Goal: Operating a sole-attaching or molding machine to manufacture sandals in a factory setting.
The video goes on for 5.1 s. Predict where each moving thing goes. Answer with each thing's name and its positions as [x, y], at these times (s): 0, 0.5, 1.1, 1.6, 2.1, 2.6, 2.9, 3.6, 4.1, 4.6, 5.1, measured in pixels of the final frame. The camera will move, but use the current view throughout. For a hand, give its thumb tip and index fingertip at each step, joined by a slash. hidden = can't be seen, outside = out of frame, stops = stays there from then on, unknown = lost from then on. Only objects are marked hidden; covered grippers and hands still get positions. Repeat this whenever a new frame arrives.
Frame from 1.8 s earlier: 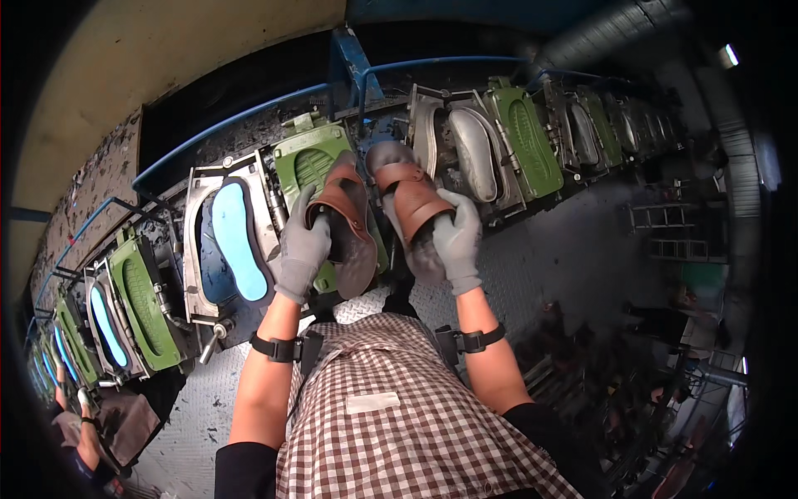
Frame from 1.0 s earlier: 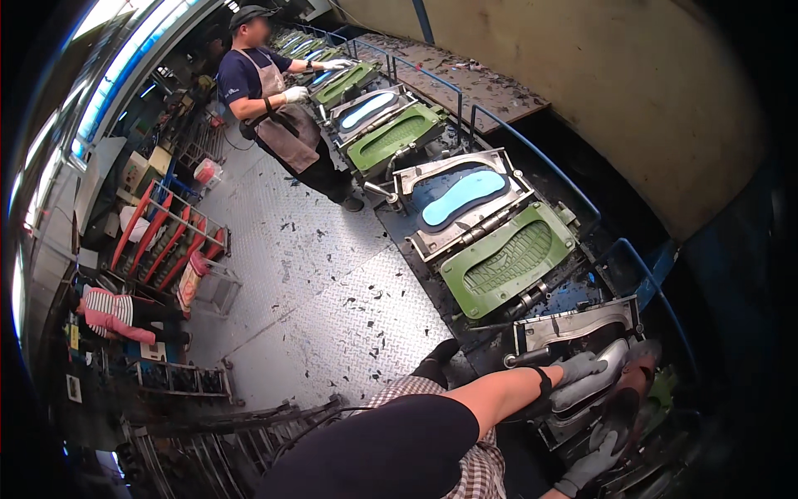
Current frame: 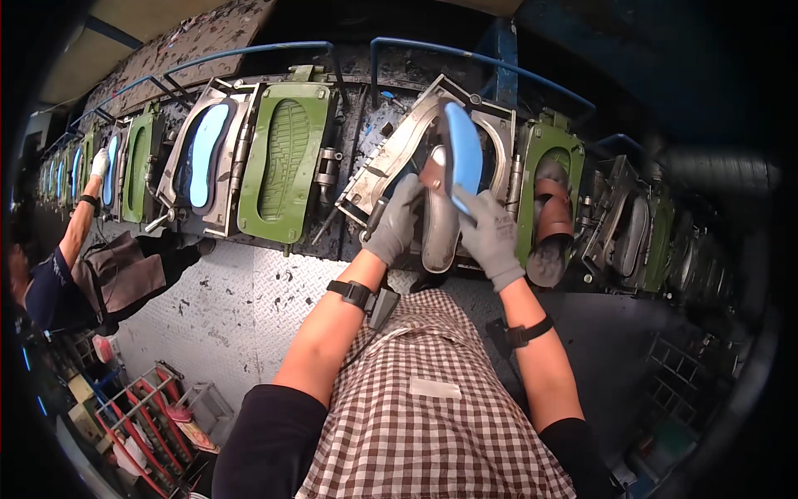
brown sandal upper with blue insole: [459, 156] [443, 198] [471, 181] [477, 174] stops
brown sandal upper with blue insole: [551, 225] [551, 225] [551, 225] [618, 218] [672, 210] [650, 199] [654, 210] [631, 246] [650, 233] [655, 238] [655, 238]
silver metal shoe last: [636, 235] [636, 235] [636, 235] [636, 235] [625, 241] [615, 240] [620, 253] hidden hidden hidden hidden
hinged metal mold frame: [601, 215] [601, 215] [601, 215] [601, 215] [601, 215] [601, 215] [601, 215] [601, 215] [601, 215] [657, 226] [710, 298]
left hand: [422, 189]/[426, 181] [451, 174]/[436, 147] [465, 188]/[426, 157] [613, 248]/[612, 201] [629, 239]/[617, 226] [623, 252]/[606, 228] [624, 251]/[613, 232] [630, 228]/[623, 223] [641, 231]/[624, 215] [660, 203]/[658, 189] [686, 342]/[683, 334]
right hand: [460, 221]/[456, 195] [448, 214]/[457, 194] [505, 211]/[514, 182] [621, 268]/[628, 252] [666, 234]/[670, 222] [636, 224]/[634, 210] [642, 231]/[639, 217] [626, 248]/[628, 233] [645, 246]/[645, 229] [653, 337]/[655, 330] [620, 396]/[622, 392]

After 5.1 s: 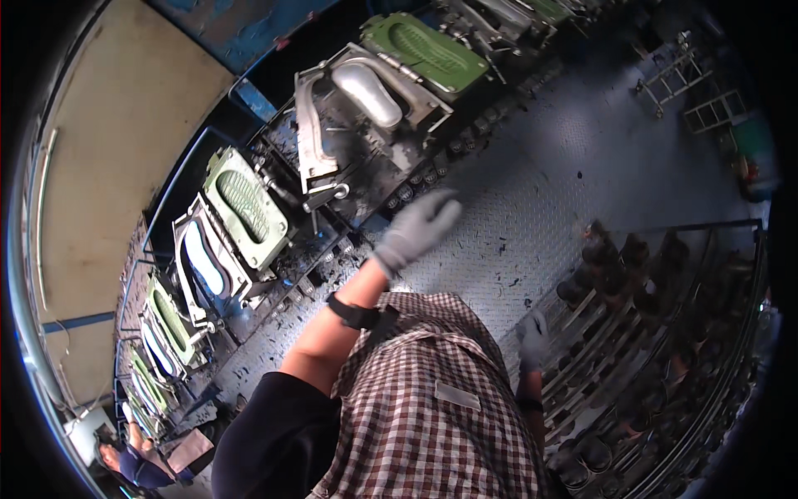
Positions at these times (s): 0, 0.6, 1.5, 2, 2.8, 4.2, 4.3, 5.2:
brown sandal upper with blue insole: hidden hidden hidden [695, 213] [607, 31] outside outside [282, 89]
brown sandal upper with blue insole: hidden hidden hidden [709, 233] [615, 56] hidden hidden outside
silver metal shoe last: [367, 94] [367, 94] [367, 94] [367, 94] [367, 94] [367, 94] [367, 94] [342, 170]
left hand: [455, 207]/[454, 195] [595, 235]/[596, 229] [686, 233]/[687, 217] [700, 240]/[703, 233] [618, 59]/[606, 44] [351, 50]/[335, 62] [332, 62]/[316, 74] [276, 150]/[295, 156]
right hand: [529, 319]/[536, 307] [554, 341]/[560, 338] [672, 266]/[672, 273] [675, 259]/[677, 269] [645, 138]/[646, 136] outside/[442, 0] outside [313, 128]/[298, 125]

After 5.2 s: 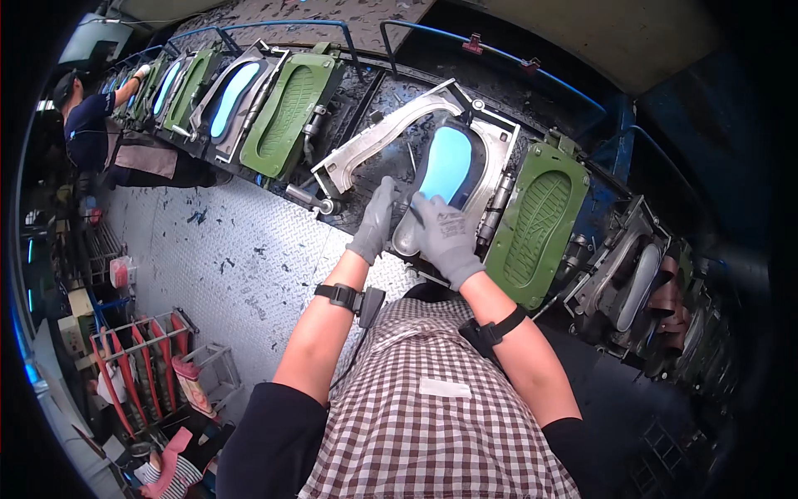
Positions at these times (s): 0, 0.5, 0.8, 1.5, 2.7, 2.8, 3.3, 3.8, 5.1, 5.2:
brown sandal upper with blue insole: [445, 168] [423, 198] [431, 198] [452, 183] stops
brown sandal upper with blue insole: [667, 297] [667, 297] [667, 297] [667, 297] [674, 244] [673, 248] [629, 295] [630, 306] [655, 290] [655, 290]
brown sandal upper with blue insole: hidden hidden hidden [677, 331] [677, 331] [677, 331] [677, 331] [677, 331] [663, 321] [667, 323]
silver metal shoe last: [638, 287] [638, 287] [638, 287] [638, 287] [616, 287] [613, 298] hidden hidden hidden hidden
left hand: [388, 178]/[397, 184] [439, 173]/[434, 159] [449, 177]/[447, 154] [415, 192]/[403, 170] [634, 283]/[622, 270] [628, 298]/[618, 281] [607, 314]/[605, 302] [626, 285]/[617, 273] [662, 321]/[667, 292] [670, 317]/[677, 292]
right hand: [420, 222]/[418, 198] [431, 211]/[454, 203] [441, 222]/[466, 204] [606, 289]/[618, 286] [662, 251]/[664, 235] [657, 266]/[658, 250] [602, 336]/[602, 318] [627, 304]/[633, 284] [668, 341]/[680, 330] [677, 341]/[683, 332]

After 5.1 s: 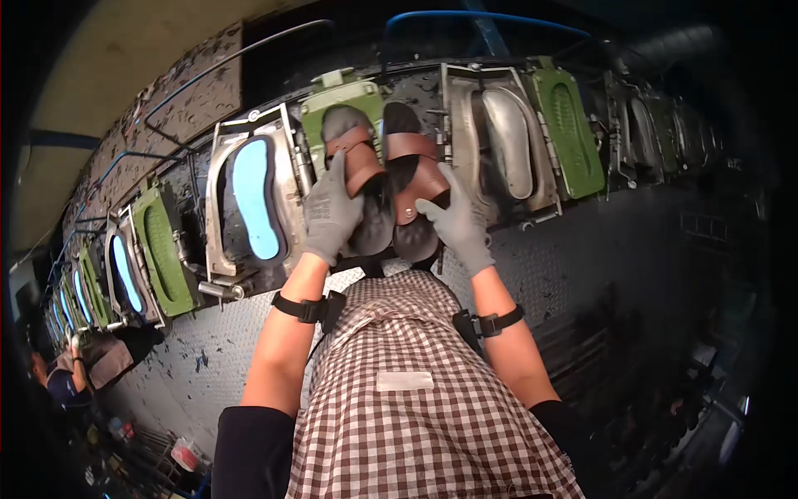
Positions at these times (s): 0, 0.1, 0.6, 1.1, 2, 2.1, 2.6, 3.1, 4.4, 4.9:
brown sandal upper with blue insole: [358, 178] [368, 183] [545, 146] [548, 80] [509, 111] [515, 147] [509, 172] [528, 142] [618, 134] [618, 134]
brown sandal upper with blue insole: [411, 178] [420, 175] [584, 135] [584, 135] [584, 135] [584, 135] [584, 135] [584, 135] [648, 106] [650, 147]
silver metal shoe last: [509, 141] [509, 141] [509, 141] [490, 151] [504, 185] [512, 217] hidden hidden hidden hidden
silver metal shoe last: [645, 132] [645, 132] [645, 132] [645, 132] [645, 132] [645, 132] [645, 132] [645, 132] [625, 153] hidden
left hand: [359, 194]/[339, 157] [358, 181]/[343, 145] [543, 172]/[517, 142] [468, 124]/[472, 128] [484, 160]/[476, 145] [452, 165]/[449, 168] [494, 145]/[475, 129] [508, 115]/[463, 106] [631, 141]/[622, 132] [639, 146]/[625, 141]
right hand: [420, 201]/[444, 167] [440, 187]/[455, 163] [560, 183]/[563, 166] [549, 116]/[548, 98] [504, 161]/[490, 156] [506, 206]/[493, 198] [513, 192]/[516, 169] [528, 147]/[521, 125] [643, 130]/[638, 117] [650, 155]/[643, 138]

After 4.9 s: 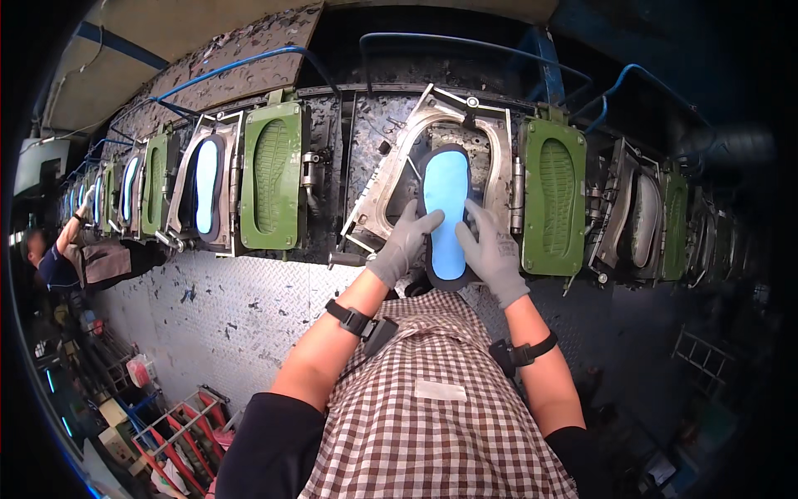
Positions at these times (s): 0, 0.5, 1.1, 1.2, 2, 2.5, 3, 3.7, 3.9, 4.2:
brown sandal upper with blue insole: [446, 215] [467, 182] [447, 132] stops
brown sandal upper with blue insole: hidden hidden hidden hidden [611, 496] [642, 428] [716, 250] [696, 249] [674, 234] [703, 257]
brown sandal upper with blue insole: hidden hidden hidden hidden outside [638, 454] [725, 275] hidden hidden hidden
brown sandal upper with blue insole: hidden hidden hidden hidden [566, 495] [592, 482] [713, 302] hidden hidden hidden
brown sandal upper with blue insole: hidden hidden hidden hidden outside outside [725, 316] hidden hidden hidden
hinged metal mold frame: [390, 168] [390, 168] [396, 144] [427, 144] hidden hidden hidden hidden hidden hidden
left hand: [439, 210]/[436, 201] [459, 161]/[456, 157] [444, 93]/[448, 90] [491, 89]/[489, 81] [604, 497]/[616, 492] [630, 439]/[631, 428] [715, 277]/[707, 264] [710, 294]/[707, 269] [683, 280]/[671, 260] [643, 246]/[629, 229]
right hand: [459, 229]/[472, 199] [476, 184]/[484, 158] [582, 344]/[588, 336] [587, 402]/[594, 405] outside [582, 488]/[580, 488] [718, 315]/[719, 313] [690, 284]/[688, 268] [675, 264]/[671, 248] [706, 276]/[705, 259]

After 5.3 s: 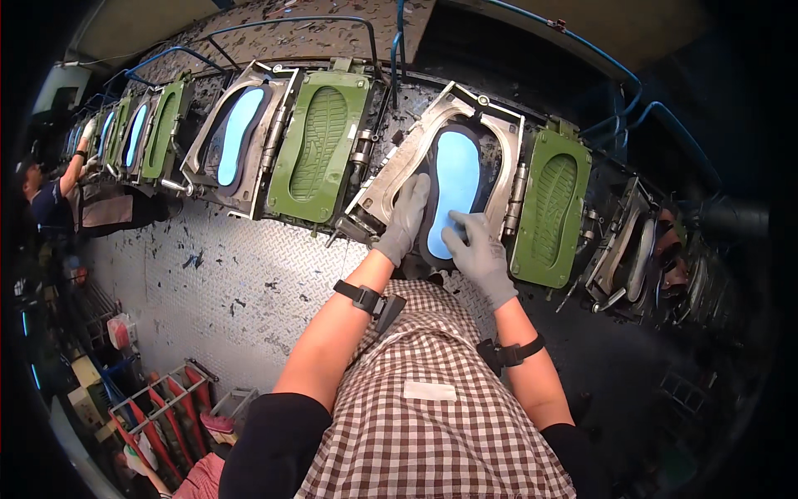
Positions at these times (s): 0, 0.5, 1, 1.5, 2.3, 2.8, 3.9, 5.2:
brown sandal upper with blue insole: [453, 193] [477, 203] [479, 181] [474, 179] [461, 190] stops
brown sandal upper with blue insole: [667, 237] [667, 237] [667, 237] [667, 237] [667, 237] [667, 237] [642, 269] [613, 290]
silver metal shoe last: [641, 259] [641, 259] [641, 259] [641, 259] [616, 267] [600, 254] [605, 294] hidden
hinged metal mold frame: [614, 243] [614, 243] [614, 243] [614, 243] [586, 242] [593, 239] [601, 253] [601, 253]
left hand: [425, 182]/[413, 174] [485, 183]/[469, 144] [489, 189]/[454, 158] [477, 213]/[455, 181] [576, 317]/[583, 297] [569, 283]/[567, 252] [625, 272]/[616, 259] [594, 281]/[583, 267]
right hand: [451, 232]/[455, 213] [483, 220]/[496, 197] [506, 200]/[514, 175] [624, 286]/[638, 290] [622, 264]/[626, 260] [616, 267]/[614, 259] [639, 301]/[644, 277] [609, 302]/[614, 282]

